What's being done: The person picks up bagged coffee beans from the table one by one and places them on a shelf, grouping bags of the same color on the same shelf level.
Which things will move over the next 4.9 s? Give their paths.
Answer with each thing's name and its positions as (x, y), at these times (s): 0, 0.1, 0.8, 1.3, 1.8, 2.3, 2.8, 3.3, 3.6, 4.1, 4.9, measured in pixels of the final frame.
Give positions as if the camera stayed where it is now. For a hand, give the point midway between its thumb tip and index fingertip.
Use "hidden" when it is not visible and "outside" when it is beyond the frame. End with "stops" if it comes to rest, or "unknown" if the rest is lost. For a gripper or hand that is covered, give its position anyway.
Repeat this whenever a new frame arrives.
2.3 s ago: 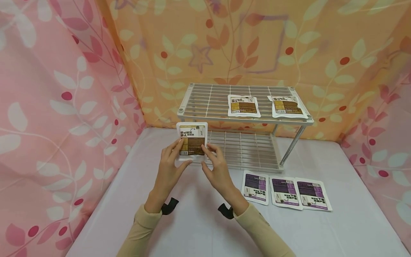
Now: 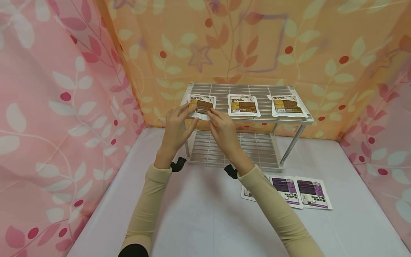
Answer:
left hand: (197, 113) (196, 112) (196, 110) (196, 107) (199, 114) (205, 123) (209, 130) (218, 141) (225, 148) (233, 160) (241, 173)
right hand: (207, 116) (207, 115) (206, 113) (207, 113) (215, 119) (228, 131) (245, 140) (251, 146) (254, 149) (260, 157) (265, 171)

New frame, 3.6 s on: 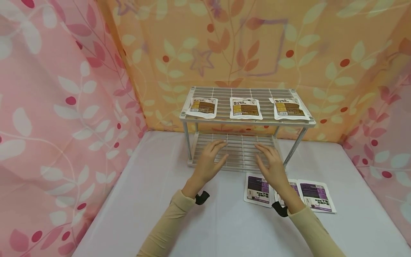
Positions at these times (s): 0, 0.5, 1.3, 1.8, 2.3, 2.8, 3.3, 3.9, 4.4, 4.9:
purple and white coffee bag: (258, 189) (258, 189) (258, 189) (258, 189) (258, 187) (258, 188) (257, 188) (253, 184) (247, 177) (241, 173)
left hand: (228, 151) (236, 162) (244, 176) (248, 182) (249, 185) (250, 187) (249, 188) (245, 187) (240, 184) (234, 181)
right hand: (257, 152) (262, 160) (267, 173) (267, 180) (266, 183) (263, 185) (261, 190) (258, 189) (251, 187) (246, 183)

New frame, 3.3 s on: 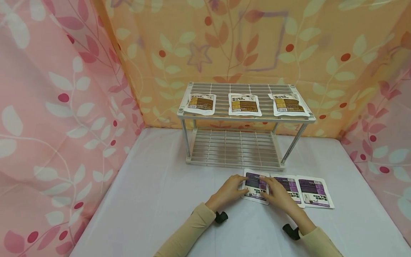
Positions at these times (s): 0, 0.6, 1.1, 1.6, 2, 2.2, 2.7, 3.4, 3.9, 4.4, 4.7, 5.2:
purple and white coffee bag: (256, 186) (252, 183) (246, 176) (240, 171) (235, 167) (233, 166) (227, 163) (219, 160) (214, 158) (210, 156) (207, 154) (206, 153)
left hand: (248, 185) (244, 185) (239, 181) (232, 179) (227, 175) (224, 174) (217, 172) (211, 170) (206, 168) (202, 165) (200, 164) (199, 162)
right hand: (260, 187) (257, 186) (250, 184) (245, 181) (239, 177) (237, 176) (230, 173) (223, 170) (217, 168) (213, 165) (210, 164) (209, 161)

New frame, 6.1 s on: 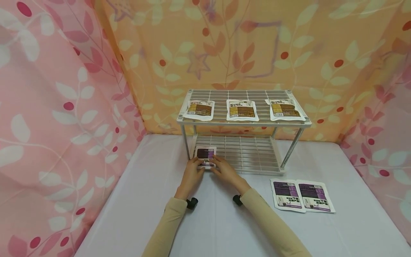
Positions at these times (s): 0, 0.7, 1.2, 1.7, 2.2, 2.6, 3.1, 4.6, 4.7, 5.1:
left hand: (203, 165) (214, 165) (224, 170) (234, 177) (242, 182) (250, 185) (262, 190) (278, 196) stops
right hand: (209, 165) (219, 166) (229, 170) (243, 173) (252, 175) (260, 176) (273, 177) (290, 192) stops

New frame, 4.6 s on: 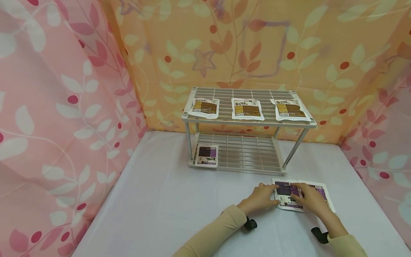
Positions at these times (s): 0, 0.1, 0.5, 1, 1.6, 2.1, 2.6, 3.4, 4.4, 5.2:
purple and white coffee bag: (288, 195) (288, 195) (286, 194) (280, 190) (270, 183) (261, 179) (255, 176) (246, 168) (238, 158) (237, 157)
left hand: (280, 195) (281, 195) (279, 193) (274, 192) (264, 190) (254, 187) (248, 184) (239, 177) (233, 168) (233, 166)
right hand: (292, 192) (292, 192) (289, 193) (284, 190) (275, 188) (265, 189) (260, 185) (253, 176) (243, 167) (241, 165)

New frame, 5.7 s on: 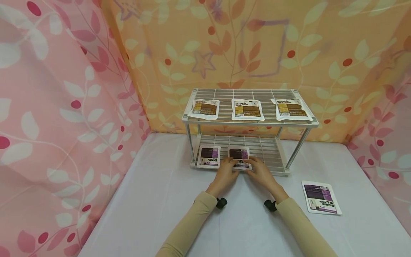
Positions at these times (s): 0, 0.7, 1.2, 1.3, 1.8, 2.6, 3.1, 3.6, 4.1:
left hand: (238, 167) (255, 172) (267, 179) (269, 181) (278, 189) (297, 201) (304, 204) (308, 206) (309, 207)
right hand: (245, 166) (260, 167) (274, 171) (277, 172) (292, 174) (319, 181) (327, 187) (328, 193) (324, 193)

